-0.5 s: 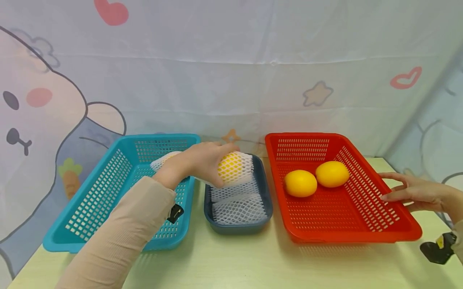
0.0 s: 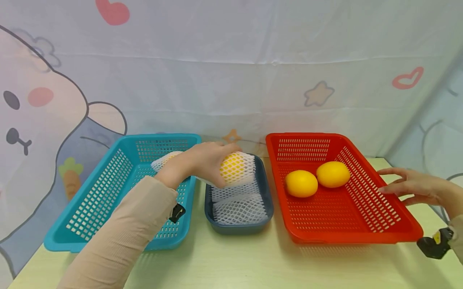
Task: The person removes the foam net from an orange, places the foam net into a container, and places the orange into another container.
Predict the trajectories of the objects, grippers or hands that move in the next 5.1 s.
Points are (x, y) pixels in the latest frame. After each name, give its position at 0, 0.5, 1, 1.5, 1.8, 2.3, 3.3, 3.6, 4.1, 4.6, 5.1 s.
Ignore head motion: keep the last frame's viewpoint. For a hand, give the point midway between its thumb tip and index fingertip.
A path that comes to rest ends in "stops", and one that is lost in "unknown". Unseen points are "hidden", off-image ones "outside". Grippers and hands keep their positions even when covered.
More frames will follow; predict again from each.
orange: (231, 167) (233, 168) (233, 168) (233, 168) (233, 168) (234, 168) (235, 168) (236, 168) (237, 168) (239, 168) (241, 169)
white foam net: (234, 169) (236, 169) (235, 170) (236, 169) (236, 170) (238, 169) (238, 169) (239, 170) (240, 170) (242, 170) (244, 170)
left hand: (232, 166) (233, 166) (233, 166) (233, 167) (233, 167) (234, 167) (236, 166) (236, 166) (238, 166) (241, 167) (242, 166)
right hand: (368, 179) (368, 172) (366, 167) (361, 164) (356, 162) (348, 162) (331, 160) (325, 160) (319, 161) (312, 160) (302, 161)

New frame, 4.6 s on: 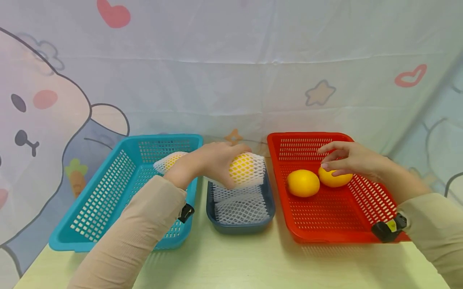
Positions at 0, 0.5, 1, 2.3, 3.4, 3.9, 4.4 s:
orange: (241, 168) (243, 168) (243, 168) (246, 168) (251, 167) (254, 166) (255, 165)
white foam net: (244, 169) (246, 169) (246, 170) (249, 170) (254, 168) (257, 166) (258, 165)
left hand: (243, 166) (244, 166) (243, 166) (246, 166) (252, 165) stops
right hand: (314, 159) (304, 161) (292, 161) (271, 169) (264, 162) (262, 159) (260, 156)

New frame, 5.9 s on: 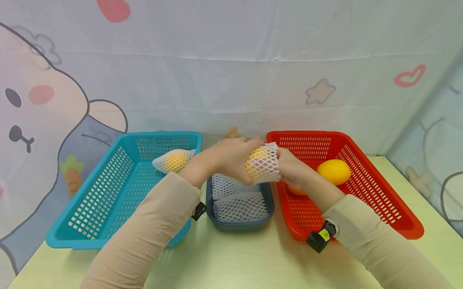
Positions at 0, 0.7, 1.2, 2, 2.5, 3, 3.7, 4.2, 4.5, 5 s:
orange: (258, 163) (259, 161) (261, 161) (265, 161) (271, 159) (276, 158) (285, 155) (288, 153) (293, 153) (301, 152)
white foam net: (260, 164) (258, 162) (256, 161) (252, 160) (250, 159) (247, 158) (242, 166) (239, 172) stops
left hand: (256, 162) (253, 160) (250, 157) (244, 155) (243, 154) (240, 156) (238, 161) stops
right hand: (255, 157) (256, 155) (262, 154) (265, 153) (268, 151) (273, 150) (281, 147) (286, 145) (291, 146) (298, 144)

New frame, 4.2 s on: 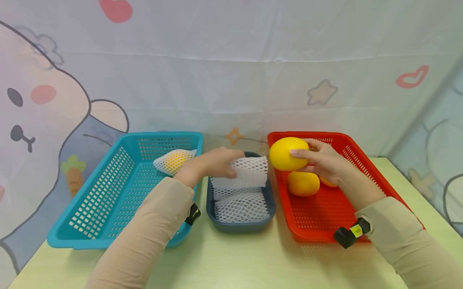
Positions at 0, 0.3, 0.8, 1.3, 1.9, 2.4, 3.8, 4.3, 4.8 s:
orange: (289, 154) (295, 153) (303, 152) (312, 153) (326, 158) (334, 169) (345, 193) (345, 193) (346, 197)
left hand: (239, 167) (240, 168) (240, 165) (239, 164) (235, 162) (233, 158) (231, 159) stops
right hand: (287, 146) (293, 147) (299, 145) (307, 145) (318, 150) (323, 160) (332, 183) stops

